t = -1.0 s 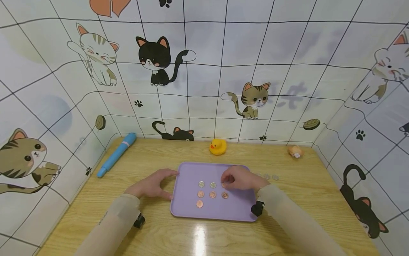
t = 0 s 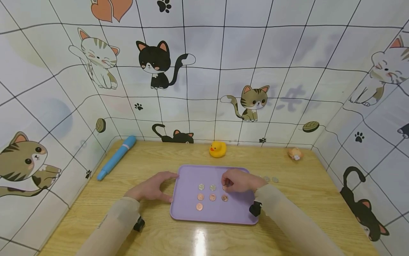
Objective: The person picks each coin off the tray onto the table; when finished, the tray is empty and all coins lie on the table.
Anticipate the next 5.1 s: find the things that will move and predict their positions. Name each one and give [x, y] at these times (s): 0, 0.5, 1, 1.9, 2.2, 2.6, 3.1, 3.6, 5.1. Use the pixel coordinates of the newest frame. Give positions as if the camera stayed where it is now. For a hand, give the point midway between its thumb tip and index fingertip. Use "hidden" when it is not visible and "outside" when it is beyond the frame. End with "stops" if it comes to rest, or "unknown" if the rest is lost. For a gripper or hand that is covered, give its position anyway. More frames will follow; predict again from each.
copper coin: [224, 188] [225, 187] [226, 186] [229, 185] [232, 183] [245, 176] [259, 179] [261, 186] [260, 187]
right hand: [228, 188] [228, 188] [228, 186] [231, 186] [235, 182] [248, 176] [261, 178] [263, 186] [263, 187]

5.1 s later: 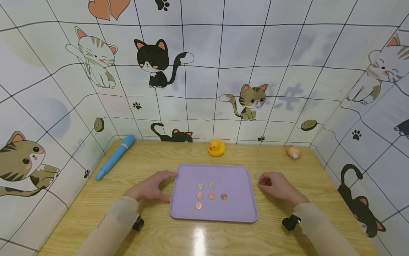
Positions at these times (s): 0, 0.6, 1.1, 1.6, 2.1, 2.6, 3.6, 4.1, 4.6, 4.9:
right hand: [262, 186] [261, 184] [262, 179] [254, 177] [237, 179] [225, 182] [213, 187] stops

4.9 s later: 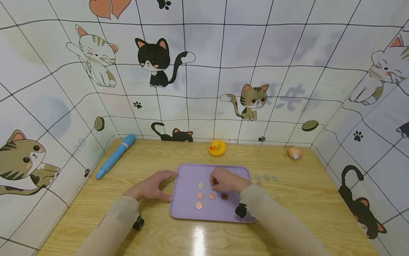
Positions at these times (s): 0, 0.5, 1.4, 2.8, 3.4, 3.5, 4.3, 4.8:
silver coin: [213, 186] [212, 186] [213, 185] [213, 185] [215, 184] [216, 184] [241, 179] [258, 183]
right hand: [215, 189] [214, 188] [215, 187] [217, 187] [219, 184] [220, 184] [244, 179] [261, 182]

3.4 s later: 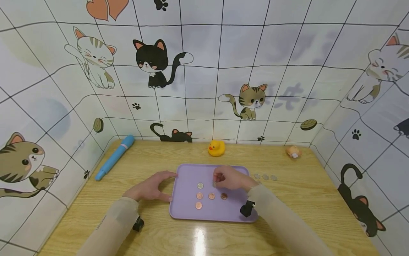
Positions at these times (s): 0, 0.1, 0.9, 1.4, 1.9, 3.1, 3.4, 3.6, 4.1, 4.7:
silver coin: [215, 184] [216, 184] [240, 178] [257, 182] [263, 184] [267, 186] stops
right hand: [218, 184] [219, 184] [244, 179] [260, 181] [266, 184] [270, 186] [270, 186] [270, 185] [269, 184] [264, 176]

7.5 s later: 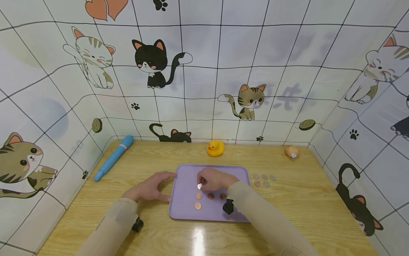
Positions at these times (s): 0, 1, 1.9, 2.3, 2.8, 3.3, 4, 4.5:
silver coin: [199, 186] [200, 186] [208, 185] [218, 182] [237, 179] [256, 178] [274, 185] [275, 186]
right hand: [203, 188] [203, 187] [210, 185] [221, 182] [239, 180] [258, 178] [276, 185] [277, 186]

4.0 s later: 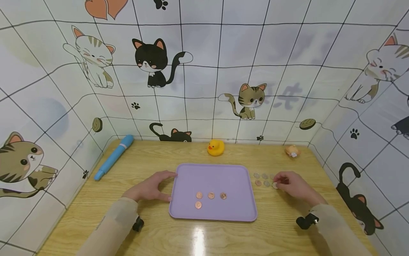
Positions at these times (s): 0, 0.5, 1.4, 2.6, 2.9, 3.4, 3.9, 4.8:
right hand: [277, 185] [277, 185] [276, 185] [272, 180] [257, 181] [240, 187] [233, 190] [225, 196]

